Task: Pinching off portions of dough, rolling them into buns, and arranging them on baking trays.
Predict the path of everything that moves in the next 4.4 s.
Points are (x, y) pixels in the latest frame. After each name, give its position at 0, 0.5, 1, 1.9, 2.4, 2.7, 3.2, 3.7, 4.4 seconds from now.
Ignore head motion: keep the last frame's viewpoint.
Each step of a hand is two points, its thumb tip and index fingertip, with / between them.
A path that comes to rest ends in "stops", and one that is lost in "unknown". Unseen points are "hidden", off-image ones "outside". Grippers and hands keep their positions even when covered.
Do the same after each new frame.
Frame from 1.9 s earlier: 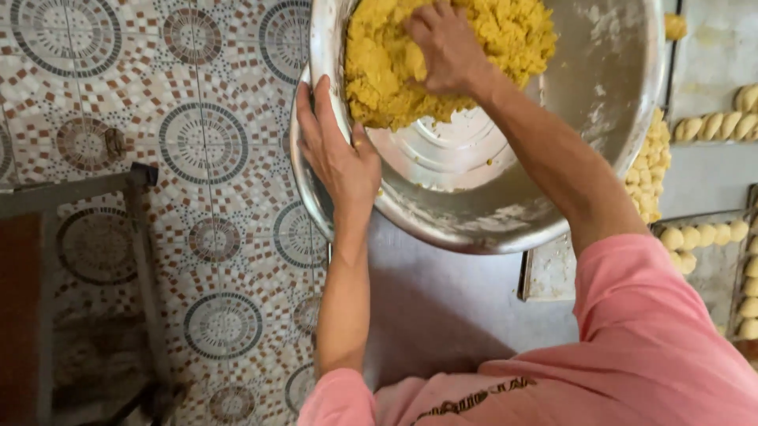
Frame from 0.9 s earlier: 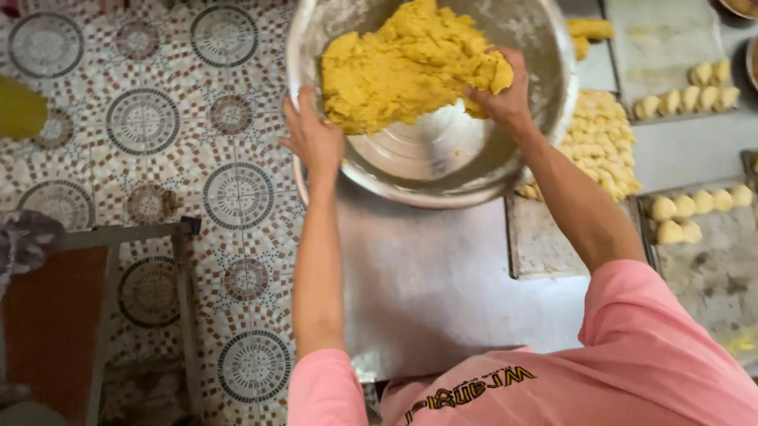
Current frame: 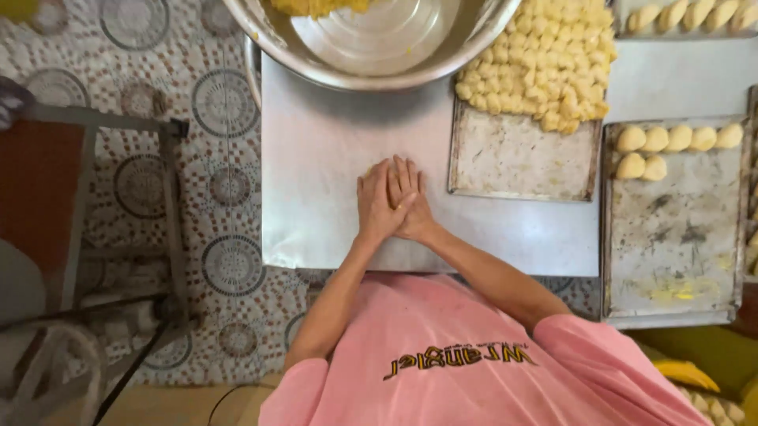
yellow dough portion (smooth log): (388, 187) (392, 191) (391, 186) (383, 204) (374, 205) (372, 200) (370, 195) (395, 230) (403, 192)
left hand: (417, 196)/(388, 159) (403, 165)/(392, 156) (380, 147)/(370, 144) (362, 146)/(337, 121) (381, 191)/(359, 174) (381, 197)/(373, 173) (370, 174)/(369, 181) (363, 201)/(360, 187) (406, 195)/(399, 178)
right hand: (378, 229)/(386, 169) (376, 197)/(387, 172) (397, 242)/(392, 191) (375, 233)/(381, 181) (383, 252)/(383, 190) (375, 216)/(352, 188) (364, 206)/(362, 169) (400, 257)/(406, 205) (403, 199)/(404, 179)

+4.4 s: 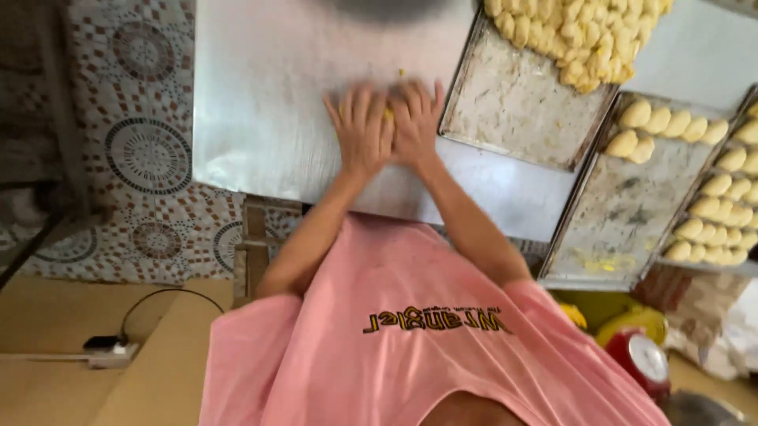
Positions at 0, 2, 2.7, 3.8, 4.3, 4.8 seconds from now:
yellow dough portion (smooth log): (386, 114) (406, 152) (410, 151) (397, 157) (393, 150) (389, 145)
left hand: (389, 119)/(384, 95) (413, 88)/(407, 44) (394, 132)/(380, 105) (388, 185)/(390, 159) (387, 168)/(386, 134) (368, 148)/(371, 133)
right hand: (385, 123)/(389, 97) (343, 122)/(348, 61) (330, 151)/(334, 102) (384, 190)/(385, 155) (397, 172)/(396, 130) (382, 167)/(391, 144)

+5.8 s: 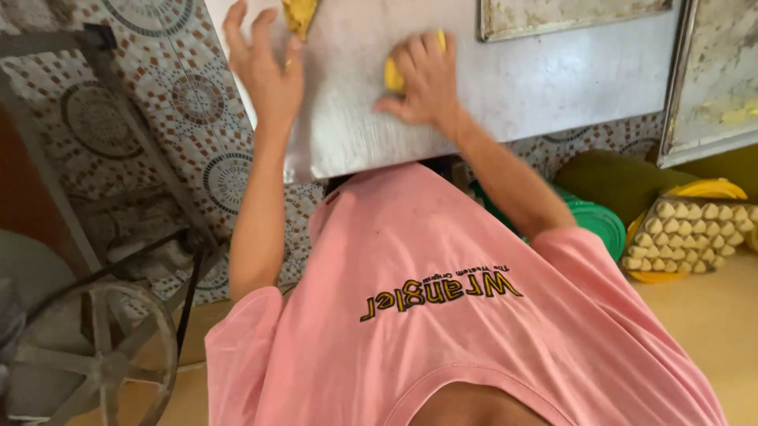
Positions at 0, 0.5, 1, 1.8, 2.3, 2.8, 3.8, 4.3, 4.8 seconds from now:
yellow dough portion (smooth log): (415, 62) (404, 26) (411, 81) (414, 83) (410, 103) (421, 104) (442, 106) (496, 80) (496, 80)
small yellow filling piece: hidden hidden hidden hidden hidden hidden (479, 78) (669, 22) (688, 105)
left hand: (296, 42)/(278, 13) (314, 150)/(303, 139) (426, 118)/(406, 78) (420, 106)/(412, 89) (421, 119)/(413, 89) unknown
right hand: (377, 102)/(402, 56) (368, 36)/(387, 16) (408, 122)/(405, 88) (426, 101)/(420, 86) (427, 117)/(421, 91) unknown

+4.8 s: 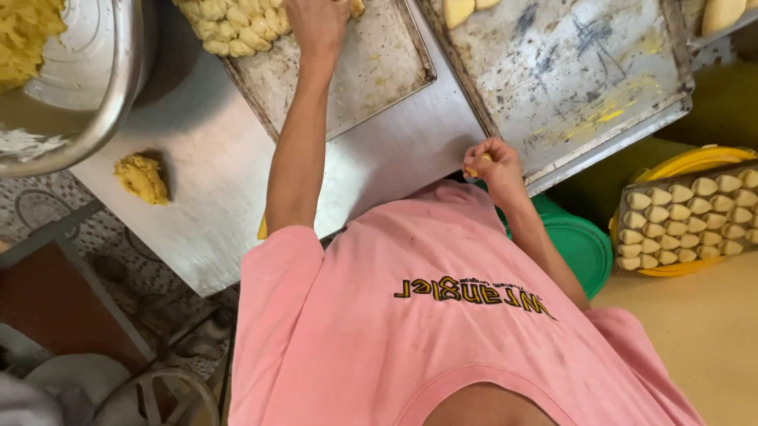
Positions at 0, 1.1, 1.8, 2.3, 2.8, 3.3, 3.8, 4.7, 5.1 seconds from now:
small yellow filling piece: (478, 164) (341, 202) (401, 188) (363, 204) (391, 179) hidden hidden hidden hidden
pale dough bun: (353, 7) (333, 193) (400, 176) (367, 194) (389, 173) (431, 187) (426, 151) (417, 151) (414, 173)
left hand: (325, 3)/(324, 2) (346, 208)/(342, 186) (390, 194)/(390, 169) (375, 235)/(362, 180) (383, 166)/(391, 158) (461, 189)/(452, 145) (444, 188)/(413, 152) (353, 213)/(344, 189) (329, 220)/(326, 199)
right hand: (466, 159)/(479, 159) (334, 215)/(328, 204) (394, 184)/(395, 166) (373, 198)/(376, 179) (397, 202)/(395, 183) (432, 200)/(438, 192) (422, 187)/(431, 143) (396, 108)/(396, 97) (413, 193)/(407, 180)

